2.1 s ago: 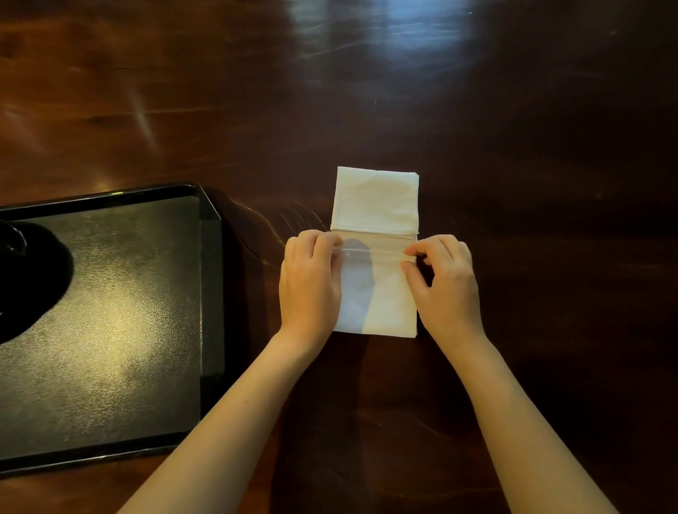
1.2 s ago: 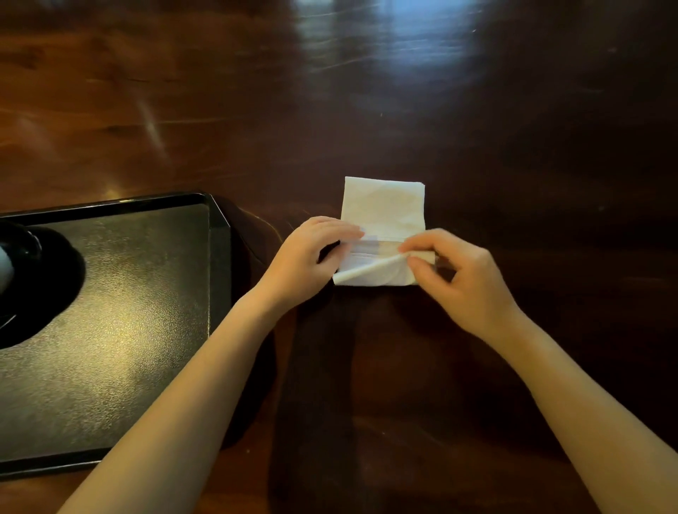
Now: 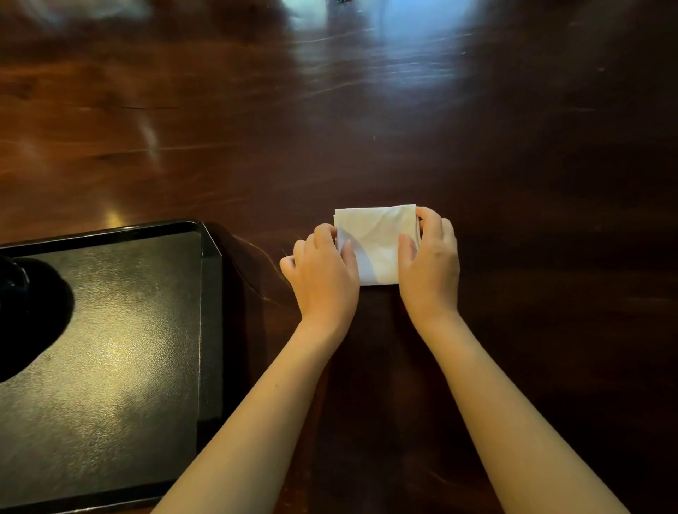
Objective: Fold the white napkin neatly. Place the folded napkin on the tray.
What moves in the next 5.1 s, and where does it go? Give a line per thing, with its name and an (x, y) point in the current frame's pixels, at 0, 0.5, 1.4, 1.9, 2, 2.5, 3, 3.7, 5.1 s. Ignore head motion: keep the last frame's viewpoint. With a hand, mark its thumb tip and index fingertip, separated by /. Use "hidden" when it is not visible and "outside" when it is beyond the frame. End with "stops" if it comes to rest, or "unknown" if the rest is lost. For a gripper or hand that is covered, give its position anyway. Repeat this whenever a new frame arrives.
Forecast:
white napkin: (376, 245) (373, 247) (367, 242) (378, 241) (376, 244) (382, 271) (391, 266) (362, 274) (145, 275)
left hand: (344, 238)/(334, 232) (340, 244)/(330, 231) (348, 207)/(329, 209) (347, 204)/(348, 197) (345, 208)/(349, 202) (392, 222)/(381, 245) (357, 228)/(362, 252) (329, 237)/(344, 232) (39, 305)/(52, 270)
right hand: (406, 232)/(418, 207) (403, 236)/(412, 210) (392, 230)/(404, 197) (395, 205)/(403, 197) (406, 196)/(405, 203) (379, 204)/(382, 219) (428, 210)/(410, 249) (375, 251)/(378, 244) (125, 274)/(151, 251)

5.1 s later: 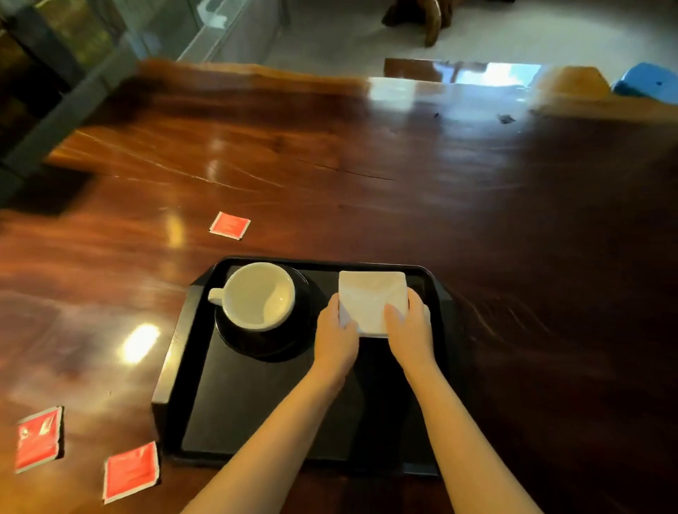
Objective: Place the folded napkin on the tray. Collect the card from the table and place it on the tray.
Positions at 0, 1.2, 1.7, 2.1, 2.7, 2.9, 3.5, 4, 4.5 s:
red card packet with white border: (131, 472) (131, 472) (114, 484) (113, 484) outside outside outside (57, 310) (95, 306)
red card packet with white border: (39, 439) (39, 439) (39, 439) (39, 439) (39, 439) (37, 442) outside (65, 301) (103, 299)
red card packet with white border: (230, 225) (230, 225) (230, 225) (230, 225) (230, 225) (230, 225) (230, 225) (220, 223) (257, 227)
left hand: (352, 313)/(349, 290) (172, 405)/(182, 389) (134, 481)/(121, 445) (98, 466)/(107, 452) outside outside outside (50, 300)/(61, 296) (87, 298)/(98, 296)
right hand: (391, 302)/(398, 287) (280, 328)/(295, 302) (86, 472)/(96, 447) (95, 467)/(106, 447) (48, 414)/(73, 395) (39, 433)/(47, 405) (2, 402)/(19, 389) (170, 236)/(184, 244) (229, 238)/(244, 216)

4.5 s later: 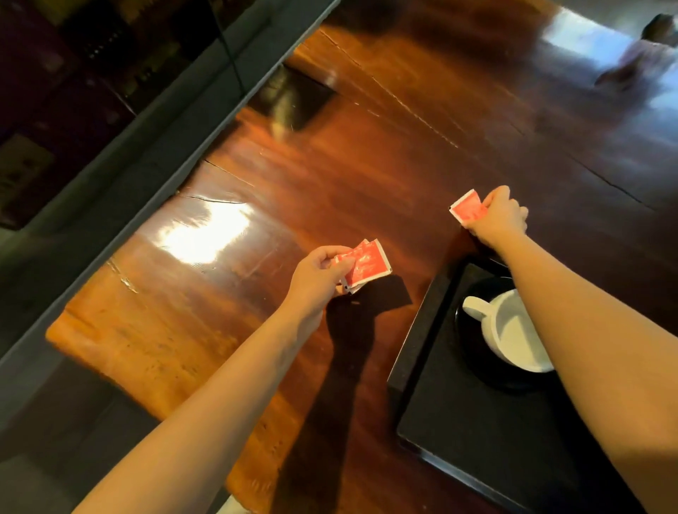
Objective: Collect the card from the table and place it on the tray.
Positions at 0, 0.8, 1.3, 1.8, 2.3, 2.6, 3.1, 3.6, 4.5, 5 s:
red card packet with white border: (355, 265) (388, 340) (563, 509) (564, 508) (523, 459) (506, 445) (525, 454) (525, 456) (506, 442) (512, 449)
red card packet with white border: (368, 263) (407, 332) (561, 495) (567, 484) (537, 459) (520, 450) (536, 461) (531, 458) stops
red card packet with white border: (469, 209) (430, 303) (517, 420) (539, 431) (521, 424) (512, 420) (535, 441) (523, 445) (519, 441) (518, 441)
left hand: (352, 254)/(353, 252) (406, 315)/(402, 296) (542, 464)/(568, 448) (556, 477)/(550, 446) (508, 429)/(502, 404) (497, 420)/(491, 385) (524, 470)/(536, 415) (515, 459)/(534, 413) (486, 444)/(488, 396) (498, 461)/(499, 405)
right hand: (465, 223)/(490, 204) (426, 322)/(427, 284) (564, 464)/(534, 437) (573, 480)/(579, 454) (552, 461)/(559, 442) (538, 453)/(546, 436) (559, 470)/(593, 445) (540, 485)/(581, 437) (525, 475)/(556, 426) (525, 477)/(558, 425)

